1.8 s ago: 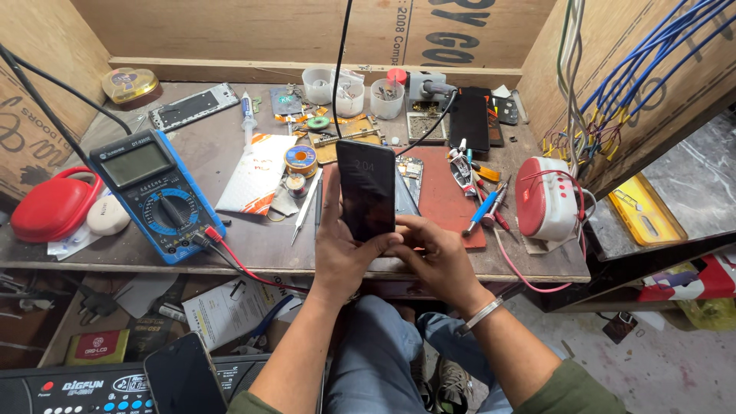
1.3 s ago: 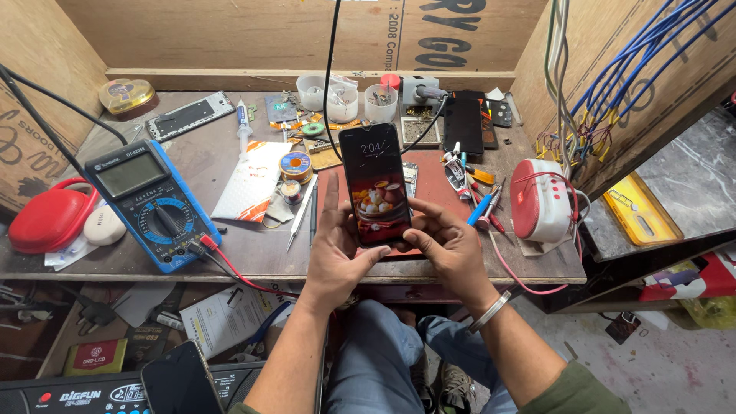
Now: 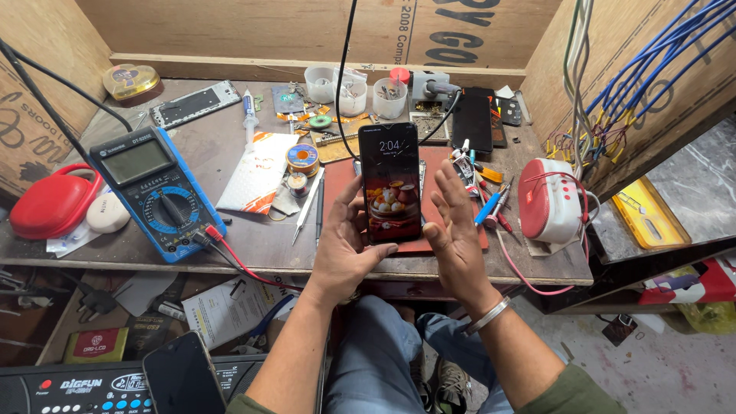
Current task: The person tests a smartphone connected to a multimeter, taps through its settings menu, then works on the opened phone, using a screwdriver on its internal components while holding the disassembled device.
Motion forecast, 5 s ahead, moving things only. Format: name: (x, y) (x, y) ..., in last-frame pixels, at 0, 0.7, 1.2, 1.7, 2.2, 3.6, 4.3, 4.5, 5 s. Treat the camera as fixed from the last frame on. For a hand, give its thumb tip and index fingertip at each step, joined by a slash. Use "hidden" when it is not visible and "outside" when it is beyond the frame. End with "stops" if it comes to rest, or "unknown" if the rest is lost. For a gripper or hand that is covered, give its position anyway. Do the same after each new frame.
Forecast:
right hand: (426, 230)/(442, 171) (411, 212)/(404, 168) (394, 222)/(438, 142) (400, 239)/(393, 223) (391, 233)/(387, 205) (392, 227)/(386, 207) (406, 211)/(419, 167) (411, 208)/(420, 165) (406, 209)/(408, 169)

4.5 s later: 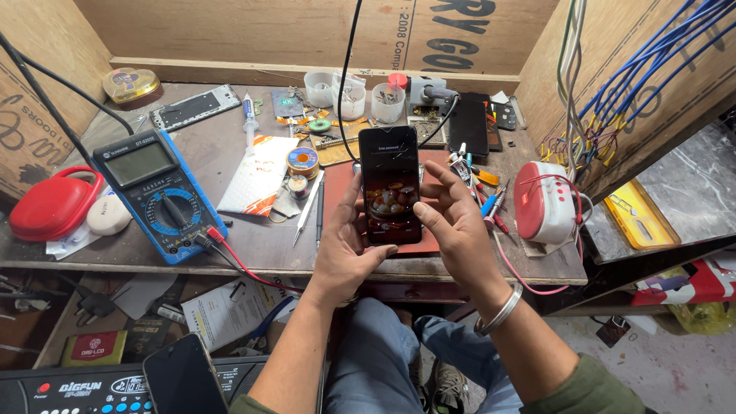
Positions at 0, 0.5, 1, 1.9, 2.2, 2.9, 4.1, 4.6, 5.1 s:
left hand: (394, 250)/(362, 172) (393, 253)/(362, 171) (393, 254)/(363, 171) (400, 256)/(362, 171) (402, 257)/(363, 170) stops
right hand: (419, 208)/(427, 165) (414, 209)/(415, 169) (411, 213)/(415, 170) (420, 207)/(416, 170) (424, 203)/(415, 169) (412, 209)/(402, 179) (415, 192)/(404, 188) stops

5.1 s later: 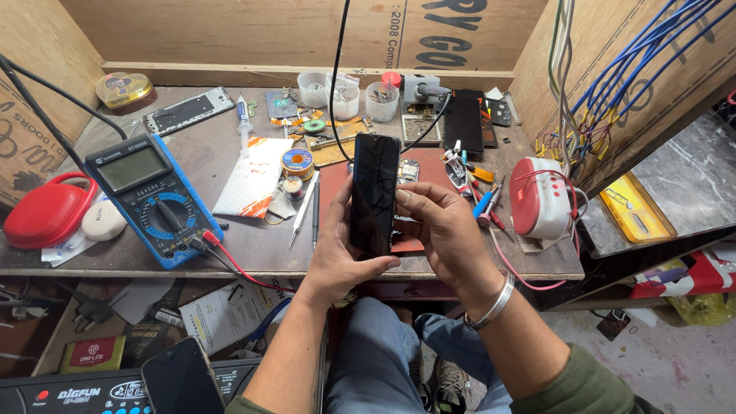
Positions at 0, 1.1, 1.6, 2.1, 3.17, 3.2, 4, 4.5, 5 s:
black smartphone without back cover: (375, 194) (379, 189) (382, 190) (382, 189) (393, 195) stops
left hand: (398, 263)/(357, 173) (383, 253)/(352, 169) (384, 254)/(351, 171) (386, 252)/(352, 168) (390, 263)/(365, 175) stops
right hand: (409, 193)/(395, 190) (415, 193)/(404, 176) (390, 224)/(407, 181) (409, 199)/(409, 177) (392, 202)/(415, 185) (391, 203)/(415, 186) (410, 201)/(414, 182) stops

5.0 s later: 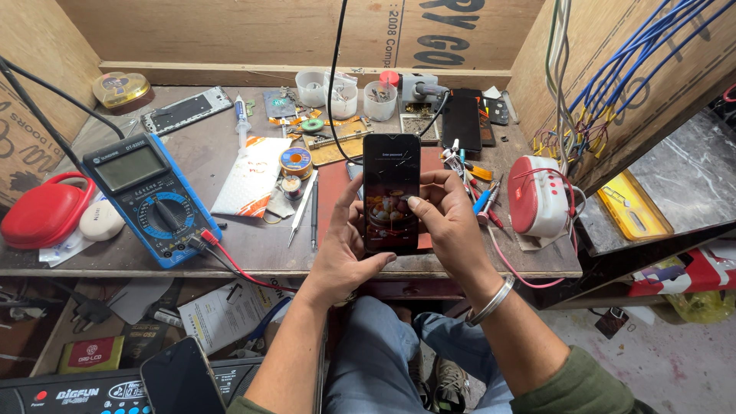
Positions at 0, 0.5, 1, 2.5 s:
right hand: (414, 200)/(419, 181) (412, 200)/(417, 181) (415, 199)/(417, 179) (389, 205)/(418, 187)

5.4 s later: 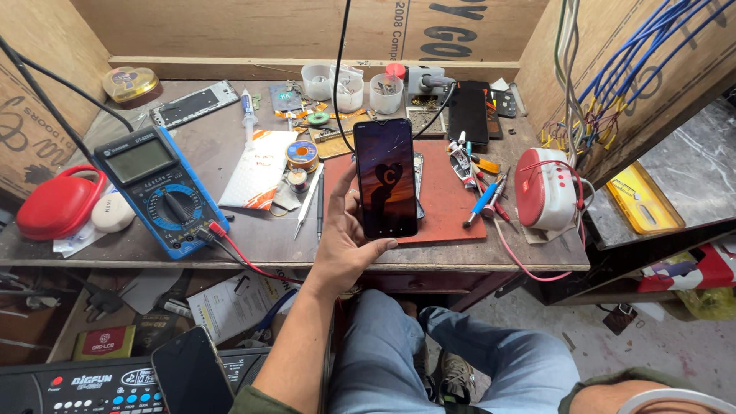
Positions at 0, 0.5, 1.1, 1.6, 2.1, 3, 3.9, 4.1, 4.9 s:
black smartphone without back cover: (385, 178) (386, 179) (391, 177) (381, 179) (329, 182) (356, 184) (382, 182) (381, 183) (392, 182)
left hand: (395, 246)/(355, 162) (398, 245)/(356, 161) (402, 244)/(364, 161) (402, 245)/(358, 160) (328, 214)/(342, 161) (375, 225)/(344, 158) (410, 232)/(349, 157) (409, 231)/(346, 161) (410, 236)/(337, 166)

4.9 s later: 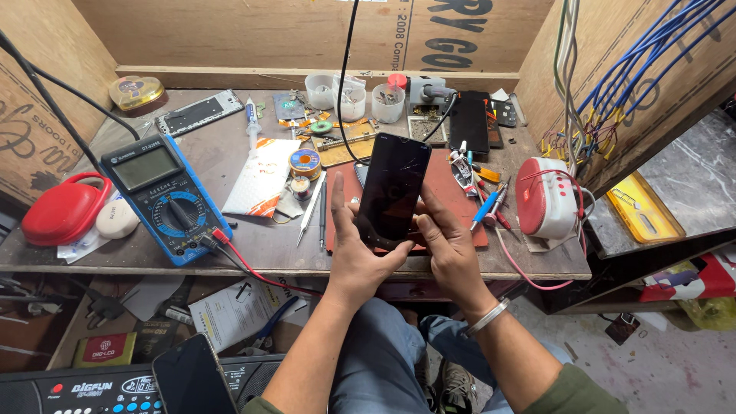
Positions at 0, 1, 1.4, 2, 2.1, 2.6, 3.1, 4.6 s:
left hand: (410, 246)/(337, 175) (409, 250)/(371, 181) (404, 250)/(366, 181) (411, 254)/(373, 184) (411, 254)/(372, 184) (414, 253)/(370, 183) (415, 250)/(374, 182) (409, 249)/(362, 182)
right hand: (423, 218)/(420, 183) (421, 221)/(424, 182) (422, 218)/(434, 172) (446, 142)/(439, 150) (441, 141)/(439, 151) (427, 160)/(432, 141) (440, 154)/(435, 142) (433, 207)/(441, 186)

